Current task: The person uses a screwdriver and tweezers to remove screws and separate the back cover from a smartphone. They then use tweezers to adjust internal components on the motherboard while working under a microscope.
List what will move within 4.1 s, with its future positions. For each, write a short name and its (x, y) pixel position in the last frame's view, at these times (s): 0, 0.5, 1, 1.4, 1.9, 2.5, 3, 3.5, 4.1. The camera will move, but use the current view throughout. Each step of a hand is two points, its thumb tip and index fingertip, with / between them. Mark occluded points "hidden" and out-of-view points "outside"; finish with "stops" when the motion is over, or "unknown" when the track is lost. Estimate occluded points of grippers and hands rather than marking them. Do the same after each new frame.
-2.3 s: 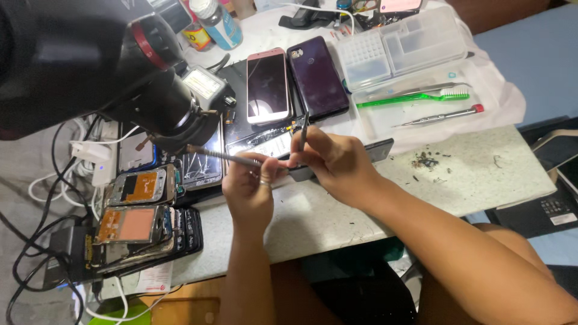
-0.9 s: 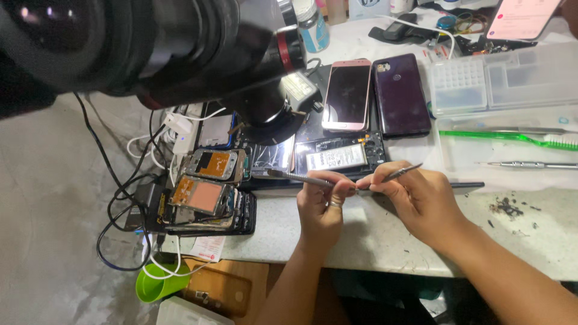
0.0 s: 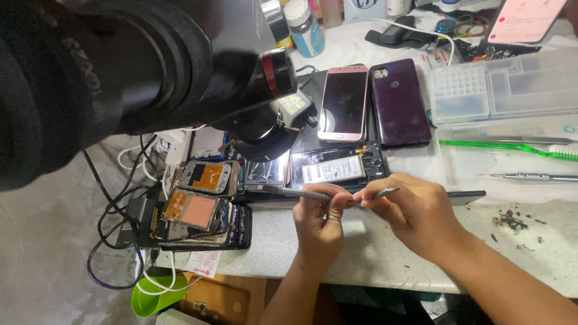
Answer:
opened smartphone with green motherboard: (420, 199) (420, 202) (418, 202) (417, 203) (415, 202) (418, 205) (413, 204) stops
double-ended metal pry tool: (381, 193) (388, 180) (384, 173) (387, 181) (391, 183) (401, 187) (399, 183) (386, 190) (379, 184)
gray-handled precision knife: (303, 194) (304, 203) (300, 191) (300, 195) (302, 195) (308, 201) (303, 199) (302, 206) (304, 211)
right hand: (366, 200)/(368, 188) (374, 187)/(374, 187) (371, 187)/(371, 186) (370, 190)/(373, 190) (377, 188)/(375, 190) (382, 195)/(378, 198) (379, 192)/(376, 192) (365, 196)/(365, 197) (360, 192)/(359, 191)

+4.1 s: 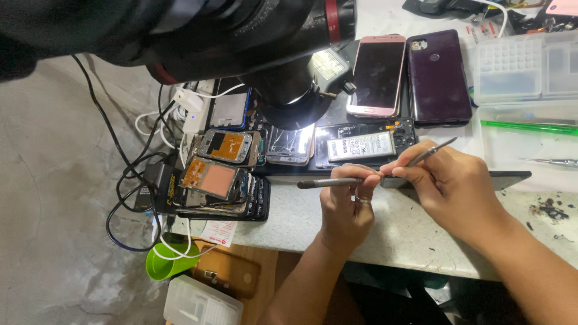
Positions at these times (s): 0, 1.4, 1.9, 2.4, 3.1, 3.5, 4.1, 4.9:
double-ended metal pry tool: (422, 157) (443, 165) (444, 171) (441, 169) (428, 171) (441, 169) (455, 160) (435, 174)
gray-handled precision knife: (336, 182) (328, 173) (329, 174) (342, 176) (347, 182) (334, 172) (335, 176) (336, 182)
left hand: (377, 177)/(369, 172) (363, 172)/(358, 169) (369, 173)/(360, 171) (378, 175)/(368, 175) (380, 177)/(370, 176) (374, 174)/(364, 175) (375, 176)/(364, 177) (373, 181)/(365, 178)
right hand: (400, 165)/(398, 164) (408, 172)/(413, 167) (410, 174)/(413, 172) (409, 174)/(410, 169) (396, 177)/(401, 173) (410, 177)/(415, 172) (421, 170)/(427, 163) (403, 182)/(406, 177)

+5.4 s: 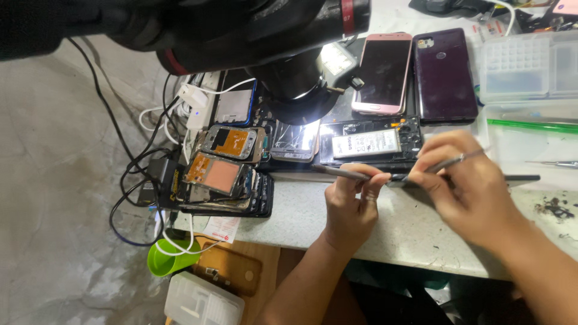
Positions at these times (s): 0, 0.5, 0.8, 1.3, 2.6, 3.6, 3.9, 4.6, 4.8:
opened smartphone with green motherboard: (464, 180) (461, 176) (463, 175) (460, 175) (464, 164) (481, 174) (481, 172) (483, 176) (487, 180)
double-ended metal pry tool: (449, 162) (445, 162) (444, 160) (438, 156) (462, 189) (464, 182) (465, 178) (489, 213) (483, 243)
gray-handled precision knife: (346, 174) (351, 170) (359, 164) (352, 162) (351, 191) (358, 199) (359, 203) (371, 211) (388, 247)
left hand: (385, 175)/(377, 174) (389, 170)/(379, 170) (394, 167)/(382, 168) (388, 165)/(376, 167) (397, 179)/(384, 172) (408, 191)/(396, 181) (406, 189)/(395, 183) (420, 201)/(406, 191) (435, 224)/(417, 207)
right hand: (413, 175)/(422, 166) (412, 174)/(416, 168) (410, 171)/(416, 166) (410, 167)/(418, 160) (421, 184)/(429, 171) (431, 183)/(438, 178) (430, 180)/(438, 173) (444, 206)/(453, 195) (448, 235)/(460, 225)

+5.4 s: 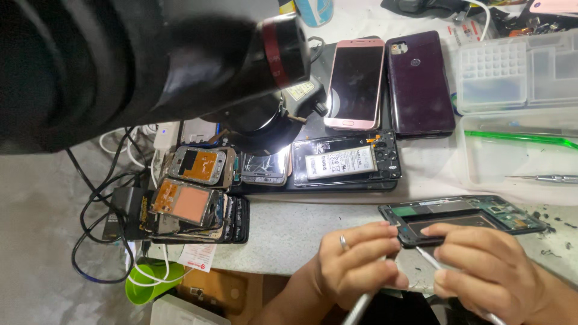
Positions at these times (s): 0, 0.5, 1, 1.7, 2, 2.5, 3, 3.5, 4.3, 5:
opened smartphone with green motherboard: (462, 218) (476, 212) (479, 215) (474, 229) (458, 237) (456, 242) stops
double-ended metal pry tool: (461, 286) (457, 214) (468, 208) (472, 304) (428, 322) outside outside outside outside (457, 235)
gray-handled precision knife: (363, 302) (333, 221) (344, 232) (348, 296) outside outside outside outside outside outside
left hand: (410, 279)/(386, 262) (386, 226)/(375, 218) (394, 232)/(385, 224) (400, 263)/(391, 258) (387, 284)/(383, 277) (390, 292)/(384, 286) (391, 292)/(385, 283) (390, 287)/(384, 284) (390, 287)/(384, 291) (388, 284)/(380, 292)
right hand: (432, 284)/(441, 268) (425, 223)/(428, 215) (428, 218)/(432, 210) (424, 277)/(431, 266) (432, 310)/(414, 290) (427, 316)/(412, 295) (427, 318)/(414, 298) (424, 316)/(415, 299) (533, 281)/(523, 276) (442, 278)/(446, 208)

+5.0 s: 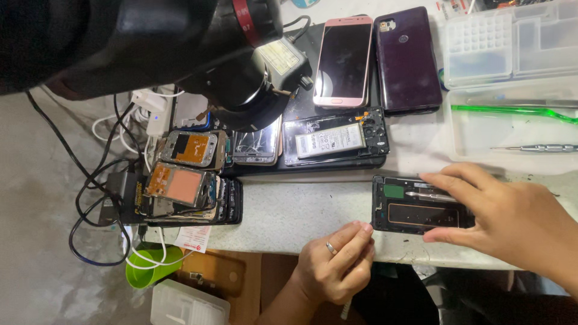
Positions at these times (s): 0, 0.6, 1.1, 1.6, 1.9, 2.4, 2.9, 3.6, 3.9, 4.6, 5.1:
opened smartphone with green motherboard: (437, 205) (436, 205) (427, 205) (433, 204) (433, 204) (433, 204) (433, 204) (433, 204) (433, 204) (432, 207) (426, 208)
double-ended metal pry tool: (438, 198) (400, 215) (387, 210) (458, 226) (453, 238) (447, 245) (429, 264) (422, 280) (521, 192) (479, 185) (477, 187)
gray-handled precision knife: (349, 301) (353, 296) (347, 291) (346, 291) (350, 287) (352, 288) (355, 287) (357, 291) (357, 292) (355, 293) (346, 292)
left hand: (372, 243)/(364, 250) (373, 243)/(368, 245) (367, 241)/(364, 239) (366, 239)/(362, 237) (369, 234)/(364, 234) (370, 236)/(366, 235) (373, 230)/(370, 232) (375, 234)/(373, 234) (373, 234)/(370, 235) (372, 238)/(369, 238) (363, 233)/(357, 238)
right hand: (424, 239)/(428, 174) (413, 216)/(379, 197) (396, 206)/(370, 197) (450, 235)/(436, 209) (449, 236)/(443, 220) (467, 242)/(450, 227) (460, 261)/(446, 223) (450, 266)/(433, 226) (519, 194)/(507, 175) (484, 190)/(478, 184) (488, 197)/(480, 180)

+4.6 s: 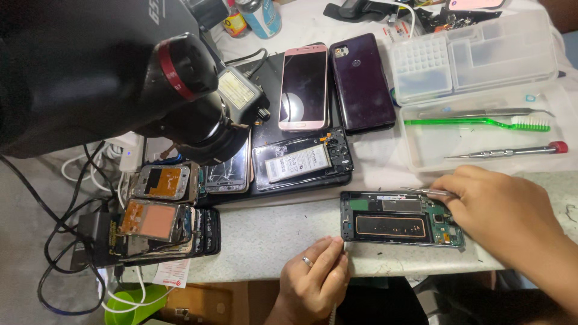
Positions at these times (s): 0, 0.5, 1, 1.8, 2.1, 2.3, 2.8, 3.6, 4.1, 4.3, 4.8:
opened smartphone with green motherboard: (401, 218) (395, 220) (393, 223) (394, 223) (394, 223) (393, 221) (391, 221) (390, 220) stops
double-ended metal pry tool: (441, 193) (438, 195) (452, 188) (466, 176) (469, 172) (467, 174) (461, 176) (460, 177) (458, 178) (448, 183) (425, 182)
gray-handled precision knife: (333, 314) (323, 314) (323, 314) (323, 310) (324, 310) (324, 312) (323, 310) (325, 311) (325, 309) (322, 308) (304, 310)
left hand: (345, 256)/(342, 256) (336, 252)/(331, 258) (336, 253)/(331, 259) (333, 251)/(329, 259) (336, 252)/(330, 258) (335, 252)/(329, 259) (334, 251)/(328, 257) (334, 252)/(328, 259) (335, 250)/(330, 258) (331, 256)/(326, 260) (317, 266)/(309, 266)
right hand: (445, 198)/(440, 192) (448, 204)/(440, 189) (436, 205)/(427, 200) (448, 196)/(435, 198) (449, 192)/(438, 196) (447, 194)/(432, 195) (442, 195)/(428, 191) (443, 203)/(427, 190) (445, 197)/(432, 192) (435, 200)/(418, 188) (418, 196)/(417, 188)

